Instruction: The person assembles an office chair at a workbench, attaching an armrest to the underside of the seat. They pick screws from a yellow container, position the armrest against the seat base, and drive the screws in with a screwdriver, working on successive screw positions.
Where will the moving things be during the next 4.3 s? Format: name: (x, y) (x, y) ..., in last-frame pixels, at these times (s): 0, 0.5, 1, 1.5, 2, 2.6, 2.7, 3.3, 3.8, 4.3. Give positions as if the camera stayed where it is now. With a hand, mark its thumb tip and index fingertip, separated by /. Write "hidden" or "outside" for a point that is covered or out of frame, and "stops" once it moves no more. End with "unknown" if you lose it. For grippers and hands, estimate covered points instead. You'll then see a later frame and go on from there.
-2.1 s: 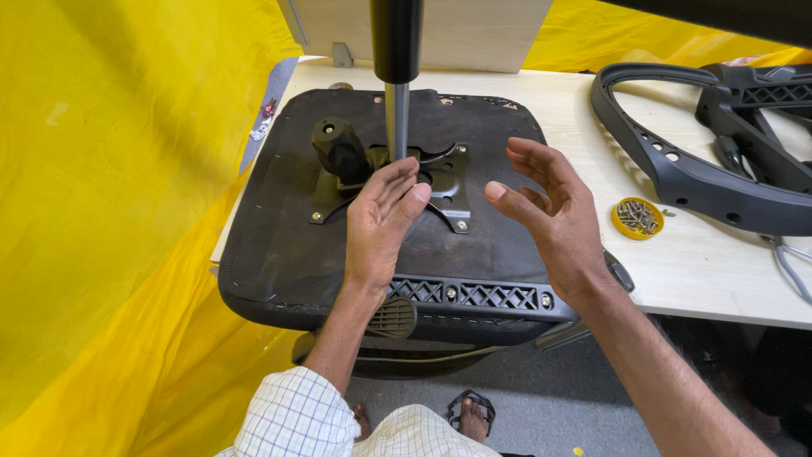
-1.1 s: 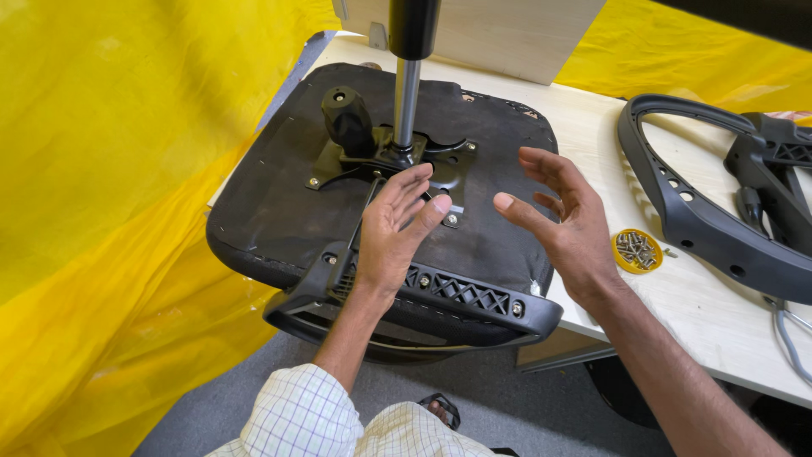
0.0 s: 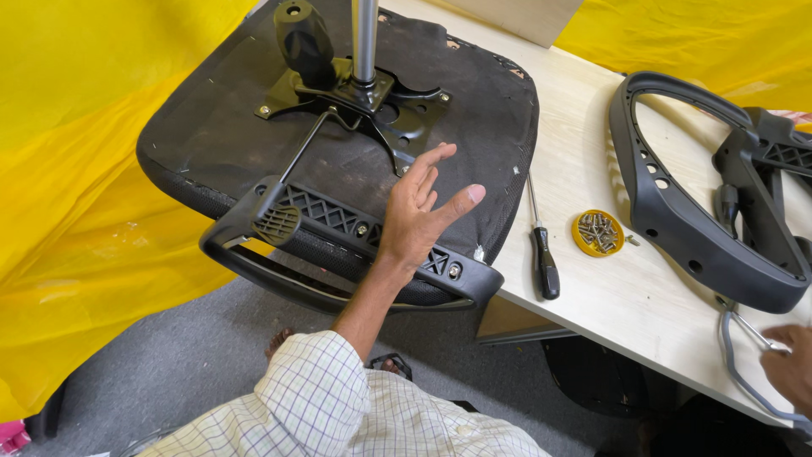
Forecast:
large black-handled screwdriver: (780, 352) (778, 342) (775, 332) (691, 307) (510, 253) (451, 258) (459, 261) (431, 264) (424, 257) (381, 249)
left hand: (477, 196)/(453, 151) (485, 199)/(457, 154) (494, 203)/(467, 160) (454, 231)/(440, 174) (432, 302)/(440, 226) (425, 281)/(430, 236) (423, 281)/(428, 236) (422, 280)/(426, 234) (421, 280)/(427, 236) (429, 281)/(432, 235)

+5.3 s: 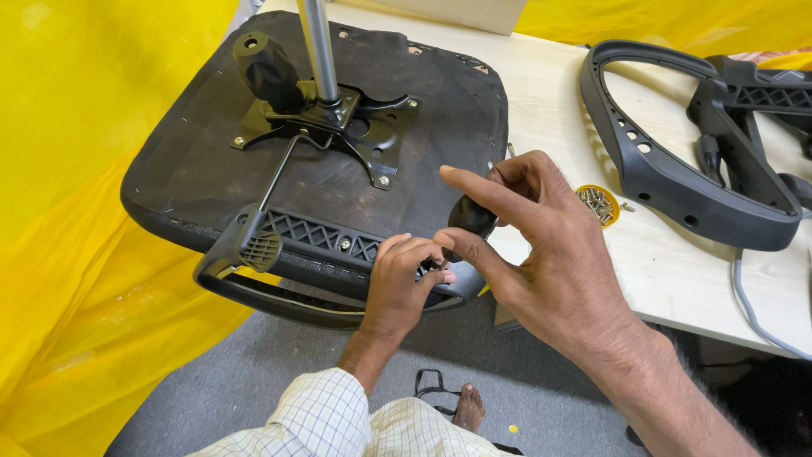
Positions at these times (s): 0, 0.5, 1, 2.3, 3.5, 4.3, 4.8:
right hand: (449, 246)/(451, 175) (459, 228)/(481, 171) (459, 244)/(469, 190) (442, 242)/(462, 186) (451, 235)/(457, 182) (456, 227)/(473, 173) (448, 234)/(462, 190)

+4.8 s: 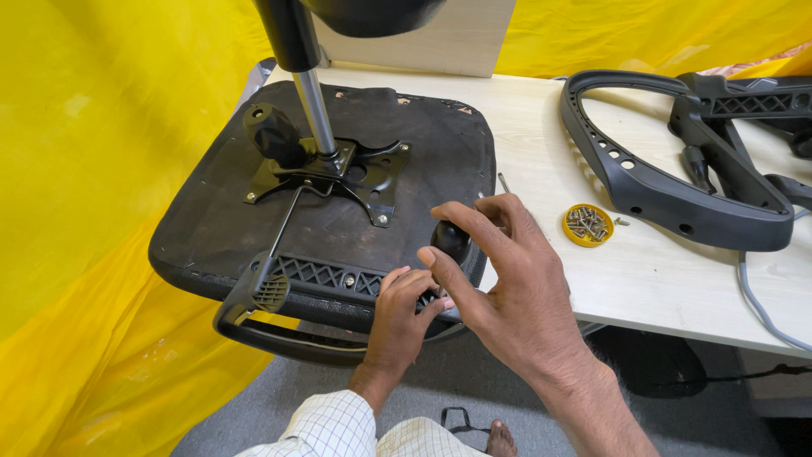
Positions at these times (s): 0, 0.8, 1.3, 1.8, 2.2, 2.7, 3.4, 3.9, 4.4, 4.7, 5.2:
left hand: (453, 300)/(447, 293) (454, 303)/(443, 297) (454, 303)/(441, 296) (451, 304)/(441, 296) (444, 299)/(437, 292) (423, 295)/(435, 280) (443, 296)/(436, 287) (444, 294)/(435, 288) (445, 298)/(442, 276) (446, 298)/(435, 279) (449, 295)/(443, 281)
right hand: (431, 260)/(440, 219) (448, 257)/(444, 210) (454, 257)/(451, 200) (453, 259)/(463, 202) (444, 261)/(455, 206) (456, 262)/(445, 212) (434, 256)/(460, 207) (439, 247)/(459, 208) (436, 253)/(444, 209) (437, 262)/(435, 210) (430, 266)/(433, 215)

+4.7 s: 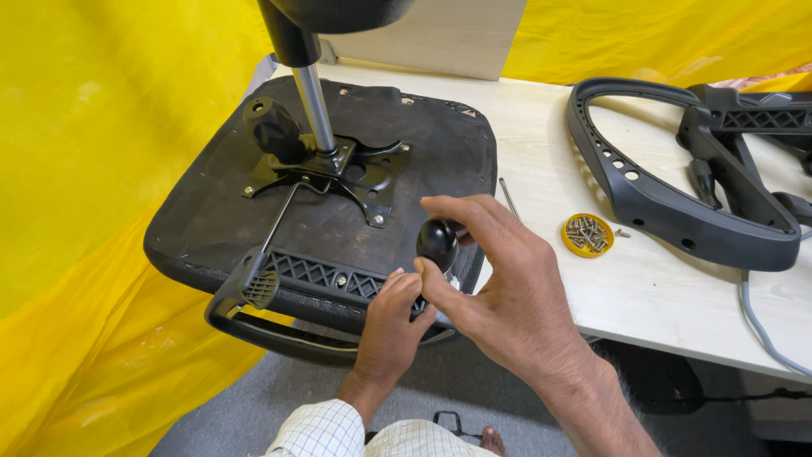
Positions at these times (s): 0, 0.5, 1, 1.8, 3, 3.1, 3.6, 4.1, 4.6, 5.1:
large black-handled screwdriver: (435, 248) (438, 252) (440, 251) (435, 260) (437, 260) (436, 256) (441, 265) (432, 261) (440, 260) (431, 258)
left hand: (438, 305)/(428, 285) (441, 301)/(436, 287) (444, 305)/(437, 287) (442, 317)/(433, 311) stops
right hand: (425, 271)/(426, 217) (419, 274)/(425, 222) (427, 269)/(433, 219) (406, 264)/(425, 221) (413, 277)/(426, 226) (420, 276)/(429, 220) (423, 275)/(440, 230) (414, 281)/(430, 228) (430, 272)/(436, 224) (419, 278)/(424, 230)

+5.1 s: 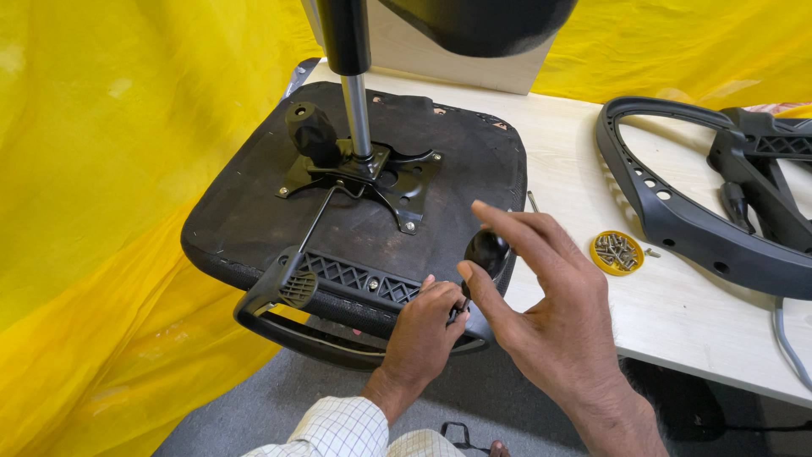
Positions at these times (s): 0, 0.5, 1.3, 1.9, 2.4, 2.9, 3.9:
large black-handled screwdriver: (482, 260) (481, 259) (481, 265) (500, 264) (498, 260) (490, 261) (499, 268)
right hand: (470, 279)/(477, 232) (470, 280)/(476, 227) (483, 285)/(479, 231) (497, 272)/(512, 221) (493, 275)/(507, 221) (492, 270)/(496, 219) (498, 269)/(506, 229)

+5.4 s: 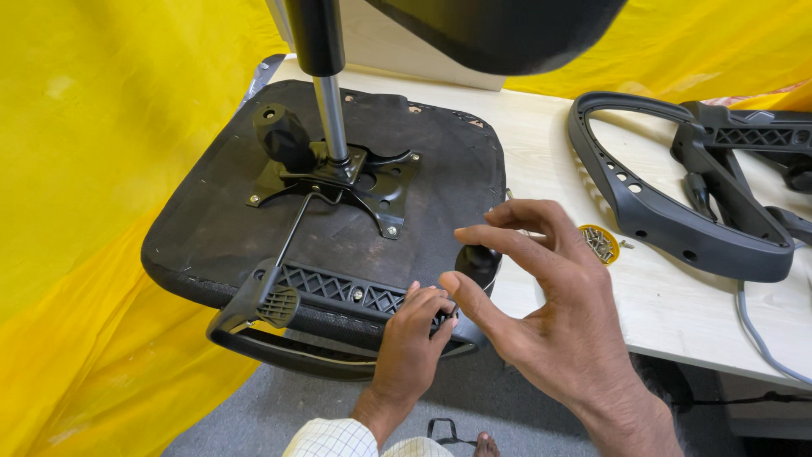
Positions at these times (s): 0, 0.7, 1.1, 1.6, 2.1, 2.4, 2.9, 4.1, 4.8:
large black-handled screwdriver: (476, 268) (475, 275) (470, 276) (462, 286) (483, 278) (482, 273) (481, 271) (499, 278) (493, 273)
right hand: (460, 285)/(464, 238) (469, 276)/(479, 238) (478, 287)/(478, 237) (461, 302)/(453, 255) (483, 287)/(483, 242) (473, 286)/(485, 240) (477, 286)/(486, 228) (485, 281)/(506, 238) (495, 282)/(501, 227)

